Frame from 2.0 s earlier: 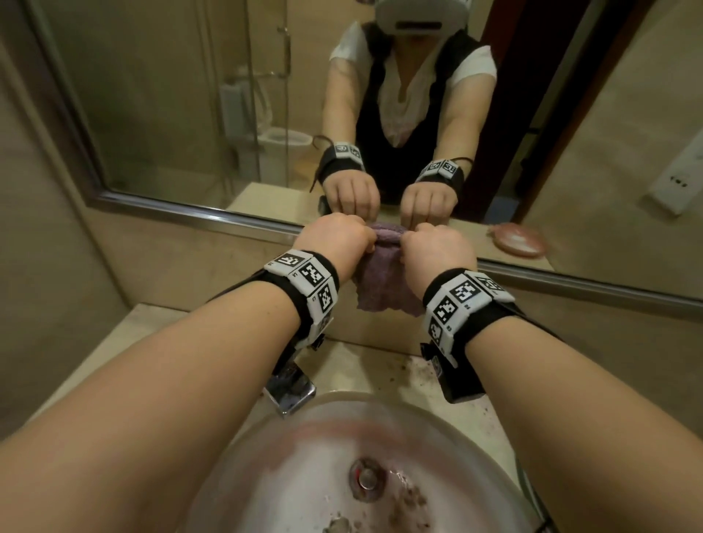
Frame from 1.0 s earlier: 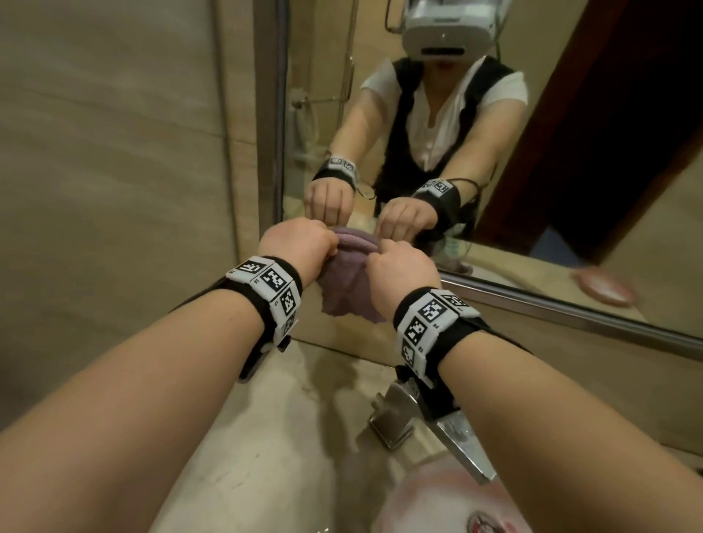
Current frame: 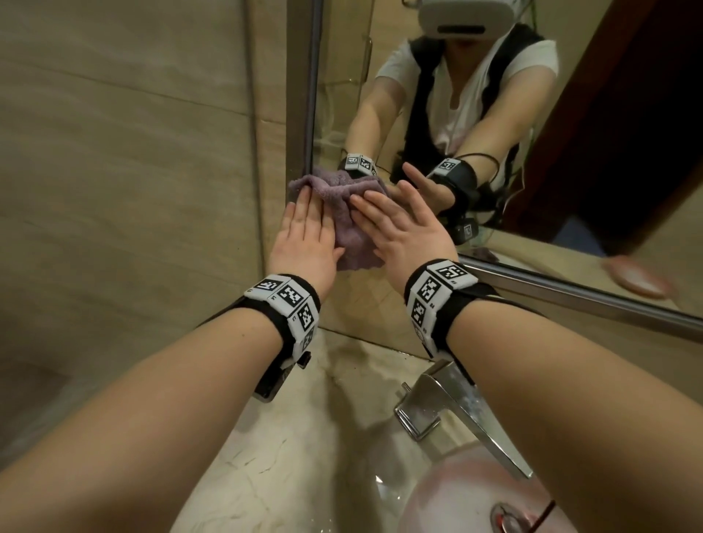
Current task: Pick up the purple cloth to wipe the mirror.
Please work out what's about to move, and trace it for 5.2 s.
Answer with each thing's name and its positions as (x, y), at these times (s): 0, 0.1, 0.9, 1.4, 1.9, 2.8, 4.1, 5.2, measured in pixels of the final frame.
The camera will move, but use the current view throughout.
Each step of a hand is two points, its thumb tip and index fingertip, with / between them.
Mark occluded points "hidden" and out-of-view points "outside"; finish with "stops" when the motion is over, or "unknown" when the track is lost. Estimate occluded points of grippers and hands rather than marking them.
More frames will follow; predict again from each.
purple cloth: (343, 215) (348, 215) (574, 227) outside (631, 208) (363, 124) outside (603, 16)
left hand: (346, 241)/(325, 193) (350, 240)/(332, 192) (531, 257)/(565, 222) (651, 268)/outside (572, 236)/(610, 206) (330, 154)/(346, 122) (668, 145)/outside (566, 44)/outside
right hand: (370, 245)/(350, 196) (381, 244)/(357, 195) (628, 260)/(602, 212) outside (673, 247)/(673, 182) (412, 167)/(383, 92) outside (638, 83)/outside

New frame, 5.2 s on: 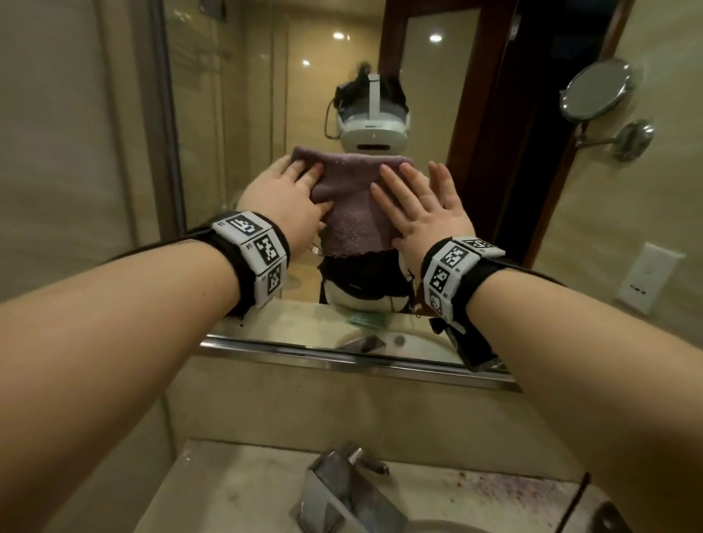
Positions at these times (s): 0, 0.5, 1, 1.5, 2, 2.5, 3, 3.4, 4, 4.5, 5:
purple cloth: (351, 202) (242, 177) (249, 172) (389, 164) (489, 148) (486, 140) (369, 110) (259, 79) (227, 68) (384, 73) (536, 66)
left hand: (330, 220)/(339, 190) (218, 185)/(220, 158) (230, 194)/(231, 159) (363, 189)/(375, 151) (469, 158)/(467, 109) (472, 147)/(468, 105) (353, 122)/(355, 94) (235, 75)/(225, 36) (202, 80)/(195, 39) (354, 103)/(359, 54) (510, 88)/(513, 35)
right hand: (388, 233)/(371, 177) (275, 213)/(255, 151) (282, 209)/(262, 142) (415, 202)/(410, 135) (513, 187)/(516, 118) (511, 189)/(513, 112) (408, 161)/(389, 80) (293, 136)/(271, 46) (258, 124)/(240, 32) (410, 126)/(406, 38) (548, 128)/(567, 38)

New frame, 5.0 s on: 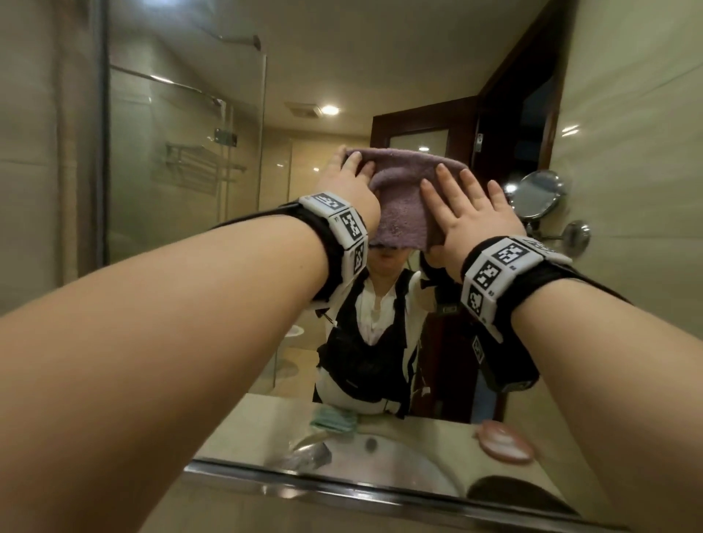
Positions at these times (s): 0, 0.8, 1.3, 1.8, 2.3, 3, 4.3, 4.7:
purple cloth: (401, 198) (328, 180) (149, 167) (119, 156) (206, 134) (376, 158) (363, 177) (275, 362)
left hand: (378, 216)/(381, 175) (311, 207)/(307, 160) (142, 191)/(146, 153) (122, 188)/(120, 142) (189, 139)/(190, 103) (346, 187)/(351, 135) (278, 166)/(310, 145) (188, 252)/(264, 227)
right hand: (422, 246)/(423, 178) (349, 224)/(343, 158) (187, 213)/(175, 145) (155, 203)/(142, 134) (248, 184)/(236, 111) (408, 198)/(398, 133) (444, 163)/(427, 134) (411, 289)/(384, 253)

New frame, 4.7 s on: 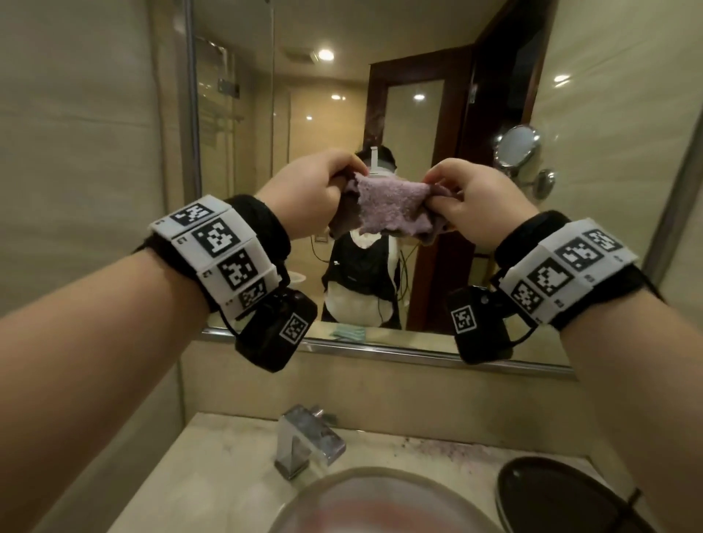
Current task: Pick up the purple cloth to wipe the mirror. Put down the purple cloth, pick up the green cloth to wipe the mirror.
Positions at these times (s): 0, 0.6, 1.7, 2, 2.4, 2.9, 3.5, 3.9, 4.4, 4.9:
purple cloth: (392, 206) (281, 398) outside outside outside outside outside outside hidden hidden
green and white zigzag cloth: hidden outside outside outside outside outside outside outside (310, 454) (306, 380)
left hand: (345, 176)/(370, 166) (266, 389)/(263, 359) outside outside outside outside outside outside (307, 433)/(298, 459) (302, 375)/(295, 366)
right hand: (427, 193)/(416, 179) (319, 365)/(318, 351) outside outside outside outside outside outside (339, 417)/(315, 424) (342, 352)/(318, 365)

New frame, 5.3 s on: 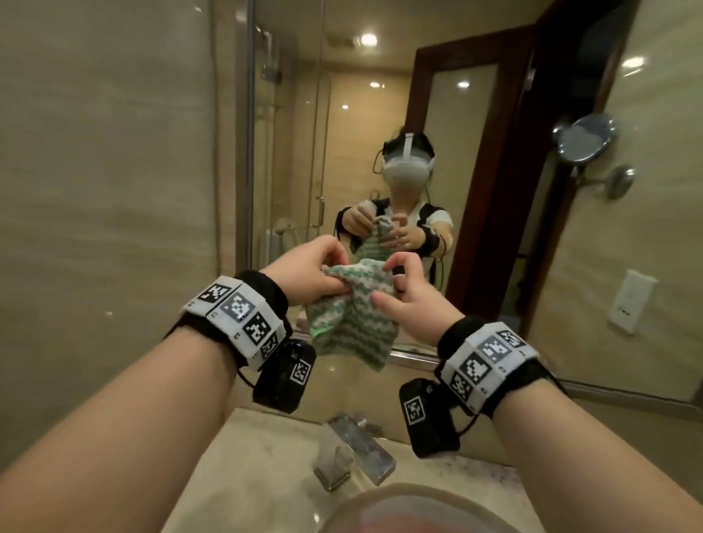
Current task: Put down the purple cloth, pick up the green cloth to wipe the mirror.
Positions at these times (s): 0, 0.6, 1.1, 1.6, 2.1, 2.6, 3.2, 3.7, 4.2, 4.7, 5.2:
green and white zigzag cloth: (355, 312) (291, 142) (288, 83) (285, 73) (286, 70) (308, 78) (420, 97) (517, 118) (513, 126) (418, 125) (278, 135)
left hand: (356, 283)/(350, 264) (280, 120)/(288, 117) (280, 82)/(283, 52) (272, 68)/(268, 48) (277, 89)/(274, 24) (300, 84)/(292, 41) (408, 105)/(405, 57) (505, 124)/(506, 77) (498, 135)/(498, 87) (406, 138)/(400, 89) (274, 146)/(259, 102)
right hand: (371, 290)/(380, 267) (305, 136)/(301, 111) (300, 87)/(295, 52) (298, 94)/(285, 44) (302, 91)/(287, 46) (311, 72)/(311, 42) (420, 99)/(431, 58) (515, 122)/(533, 82) (511, 129)/(529, 89) (420, 129)/(431, 88) (283, 138)/(279, 100)

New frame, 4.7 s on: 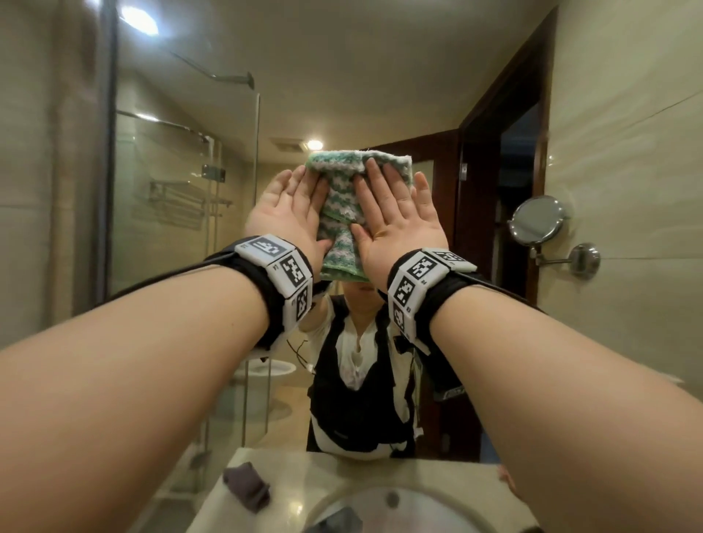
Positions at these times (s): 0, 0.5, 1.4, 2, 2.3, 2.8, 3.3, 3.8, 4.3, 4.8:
green and white zigzag cloth: (347, 213) (144, 235) (253, 243) (399, 240) (449, 235) (516, 230) (475, 278) (361, 279) (150, 295) (154, 302)
left hand: (335, 231)/(319, 169) (139, 250)/(117, 191) (243, 259)/(230, 197) (388, 256)/(376, 194) (439, 250)/(428, 187) (502, 245)/(495, 180) (456, 291)/(454, 228) (350, 296)/(336, 231) (147, 311)/(124, 251) (143, 323)/(129, 271)
right hand: (351, 218)/(360, 165) (147, 239)/(143, 187) (254, 250)/(257, 200) (401, 250)/(408, 200) (452, 245)/(459, 195) (514, 238)/(527, 190) (471, 291)/(494, 240) (362, 290)/(376, 236) (152, 305)/(152, 250) (151, 311)/(150, 258)

